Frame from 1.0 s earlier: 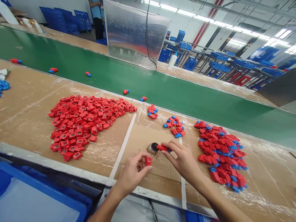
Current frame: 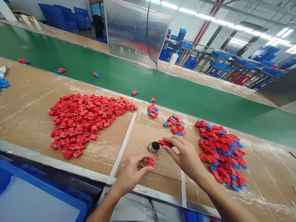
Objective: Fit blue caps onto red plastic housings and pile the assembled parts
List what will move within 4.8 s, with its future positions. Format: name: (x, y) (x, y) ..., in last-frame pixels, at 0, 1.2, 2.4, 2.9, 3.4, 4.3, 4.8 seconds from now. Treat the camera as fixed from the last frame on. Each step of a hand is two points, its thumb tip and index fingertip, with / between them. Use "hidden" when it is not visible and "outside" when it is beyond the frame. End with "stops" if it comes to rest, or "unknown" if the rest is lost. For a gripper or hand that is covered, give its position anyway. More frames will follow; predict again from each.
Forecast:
red part with blue cap: (165, 143) (158, 160) (238, 123) hidden hidden hidden hidden
red part with blue cap: (153, 100) (153, 100) (153, 100) (153, 100) (191, 99) (180, 150) (168, 148)
left hand: (153, 167)/(154, 161) (154, 167)/(156, 159) (120, 114)/(118, 111) (122, 109)/(118, 110) (122, 113)/(119, 112) (154, 160)/(152, 159) (156, 165)/(154, 158)
right hand: (165, 146)/(163, 141) (159, 163)/(155, 156) (241, 123)/(234, 123) (183, 106)/(181, 103) (180, 106)/(181, 104) (171, 149)/(168, 143) (165, 148)/(160, 144)

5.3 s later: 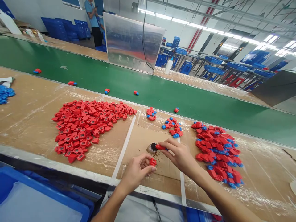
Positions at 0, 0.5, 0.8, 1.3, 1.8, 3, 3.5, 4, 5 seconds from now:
red part with blue cap: (160, 147) (159, 158) (160, 160) (155, 164) (216, 131) hidden hidden hidden hidden
red plastic housing: (153, 162) (153, 162) (153, 162) (151, 165) (192, 137) hidden hidden hidden hidden
red part with blue cap: (176, 110) (176, 110) (176, 110) (176, 110) (176, 110) (202, 109) (177, 146) (167, 147) (162, 148)
red plastic housing: hidden hidden hidden hidden hidden (131, 126) (135, 145) (144, 154) (151, 163)
left hand: (156, 168)/(154, 163) (155, 168)/(155, 162) (156, 168)/(156, 163) (152, 169)/(155, 168) (140, 139)/(138, 130) (133, 125)/(133, 124) (138, 144)/(138, 141) (147, 157)/(146, 151) (155, 168)/(154, 163)
right hand: (162, 149)/(157, 146) (162, 161)/(157, 156) (161, 163)/(156, 158) (158, 167)/(154, 168) (201, 138)/(194, 136) (196, 116)/(197, 115) (170, 146)/(166, 143) (164, 148)/(161, 144) (162, 149)/(160, 145)

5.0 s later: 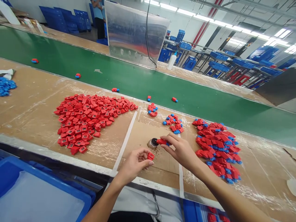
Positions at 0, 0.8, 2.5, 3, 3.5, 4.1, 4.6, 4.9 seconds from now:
red part with blue cap: (162, 142) (161, 155) (230, 126) hidden hidden hidden hidden hidden
red part with blue cap: (174, 99) (174, 99) (174, 99) (203, 87) (187, 109) (164, 142) stops
red plastic housing: hidden hidden hidden hidden (133, 129) (148, 151) (151, 154) (151, 154)
left hand: (154, 162)/(153, 157) (157, 164)/(157, 159) (121, 113)/(117, 111) unknown
right hand: (162, 144)/(160, 140) (161, 158)/(158, 153) (231, 122)/(228, 122) (193, 102)/(194, 100) unknown

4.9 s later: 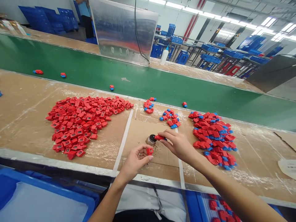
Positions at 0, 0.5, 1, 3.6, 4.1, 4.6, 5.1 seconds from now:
red part with blue cap: (160, 138) (159, 138) (157, 151) hidden hidden hidden hidden
red part with blue cap: (112, 88) (112, 88) (112, 88) (112, 88) (144, 85) (153, 89) (183, 115)
red part with blue cap: (153, 99) (153, 99) (153, 99) (173, 101) hidden hidden hidden
left hand: (154, 156)/(153, 150) (153, 157)/(154, 152) (155, 158)/(156, 152) (107, 124)/(106, 122) (104, 120)/(103, 120) (109, 119)/(109, 119) (107, 123)/(106, 121)
right hand: (161, 139)/(157, 137) (160, 140)/(157, 137) (159, 153)/(154, 147) (172, 109)/(168, 109) (144, 94)/(144, 93) (148, 96)/(150, 95) (166, 124)/(166, 126)

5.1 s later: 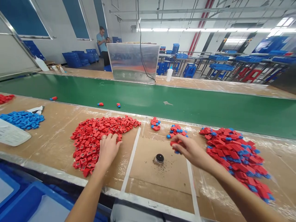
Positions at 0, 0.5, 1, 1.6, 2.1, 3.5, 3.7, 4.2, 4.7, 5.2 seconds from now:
red part with blue cap: (175, 145) (184, 170) (172, 157) (166, 159) (166, 157) (159, 172) (178, 160) hidden hidden hidden
red plastic housing: (119, 139) (130, 145) (156, 167) (157, 171) (157, 172) (154, 173) (171, 162) hidden hidden hidden
left hand: (119, 141)/(118, 139) (131, 146)/(133, 144) (157, 172)/(157, 165) (160, 176)/(160, 169) (159, 177)/(160, 169) (158, 177)/(161, 174) (147, 169)/(148, 158) (119, 138)/(117, 140) (121, 141)/(120, 141) (126, 137)/(125, 137)
right hand: (173, 143)/(173, 146) (186, 173)/(182, 165) (174, 159)/(170, 155) (168, 161)/(164, 156) (168, 159)/(164, 154) (161, 176)/(157, 177) (182, 162)/(177, 158) (226, 129)/(223, 129) (186, 143)/(185, 143) (183, 148)/(183, 144)

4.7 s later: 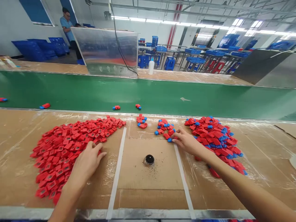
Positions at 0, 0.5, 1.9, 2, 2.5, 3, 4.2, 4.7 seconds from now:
red part with blue cap: (172, 138) (173, 141) (159, 160) (158, 161) (158, 164) (157, 179) (226, 120) hidden
left hand: (103, 150)/(102, 151) (109, 145)/(108, 144) (154, 186)/(152, 182) (154, 186)/(153, 182) (155, 189)/(154, 182) (155, 190)/(157, 180) unknown
right hand: (174, 139)/(173, 139) (172, 144)/(171, 140) (159, 163)/(156, 159) (159, 163)/(155, 159) (160, 167)/(156, 163) (157, 183)/(154, 176) (222, 121)/(218, 120) (195, 103)/(194, 102)

